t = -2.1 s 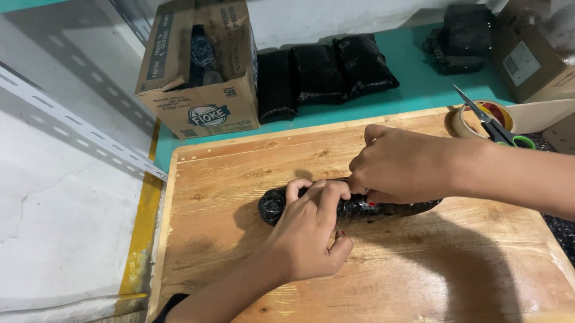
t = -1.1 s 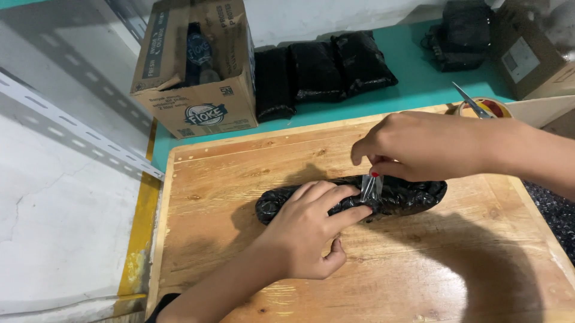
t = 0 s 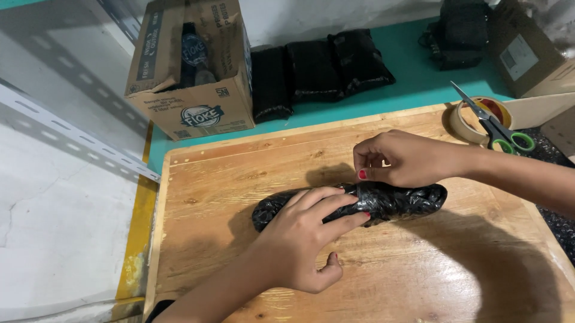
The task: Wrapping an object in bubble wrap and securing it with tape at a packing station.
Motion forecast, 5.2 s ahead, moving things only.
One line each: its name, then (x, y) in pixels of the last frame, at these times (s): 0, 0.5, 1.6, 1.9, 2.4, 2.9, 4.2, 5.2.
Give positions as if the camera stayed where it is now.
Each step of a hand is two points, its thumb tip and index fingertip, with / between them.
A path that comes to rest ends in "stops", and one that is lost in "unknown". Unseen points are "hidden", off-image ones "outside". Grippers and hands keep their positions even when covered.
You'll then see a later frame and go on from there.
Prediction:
black bubble-wrapped package: (350, 205) (351, 205) (351, 203) (347, 200) (339, 194) (339, 201) (361, 179) (334, 185)
left hand: (334, 260)/(366, 218) (335, 258)/(365, 216) (344, 252)/(355, 207) (349, 235)/(350, 192) (311, 213)/(295, 174) (262, 160)/(307, 160) (347, 221)/(313, 162) (308, 195)/(293, 152)
right hand: (361, 175)/(367, 182) (354, 179)/(367, 187) (370, 166)/(354, 161) (365, 199)/(357, 176) (370, 182)/(371, 174) (390, 216)/(386, 177) (397, 174)/(385, 141) (379, 192)/(364, 157)

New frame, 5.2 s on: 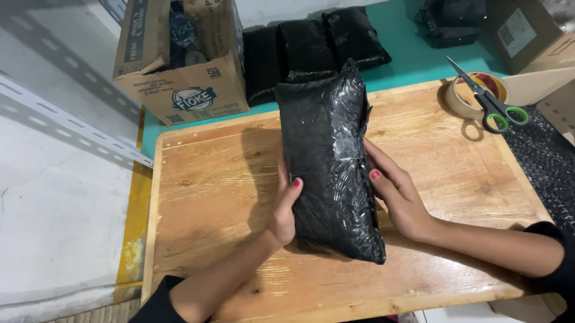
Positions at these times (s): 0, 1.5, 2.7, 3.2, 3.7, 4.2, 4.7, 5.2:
black bubble-wrapped package: (330, 163) (298, 177) (318, 165) (317, 77) (281, 43) (279, 36) (264, 43) (262, 42)
left hand: (303, 171)/(288, 131) (243, 152)/(302, 139) (311, 171)/(325, 163) (312, 88)/(289, 86) (276, 46)/(270, 54) (268, 41)/(259, 25) (273, 60)/(261, 44) (280, 82)/(279, 53)
right hand: (375, 169)/(360, 135) (350, 187)/(322, 181) (351, 177)/(336, 165) (337, 72)/(349, 74) (290, 34)/(297, 40) (282, 31)/(296, 32) (269, 57)/(279, 39) (278, 77)/(278, 42)

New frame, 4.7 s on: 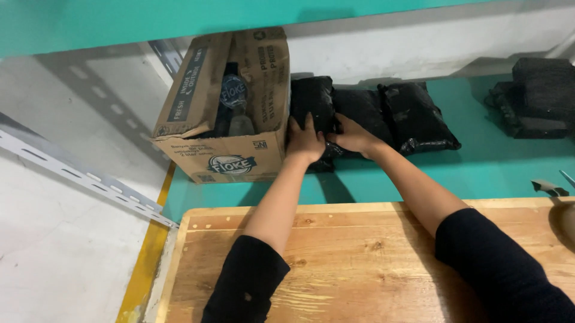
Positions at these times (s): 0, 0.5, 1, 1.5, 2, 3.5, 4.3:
left hand: (319, 132)/(307, 113) (323, 156)/(327, 125) (321, 160)/(327, 126) (357, 258)/(359, 229) outside/(359, 291) outside/(363, 297) outside
right hand: (319, 135)/(330, 113) (323, 153)/(328, 115) (317, 152)/(326, 116) (369, 260)/(348, 215) outside/(377, 306) outside/(407, 286) outside

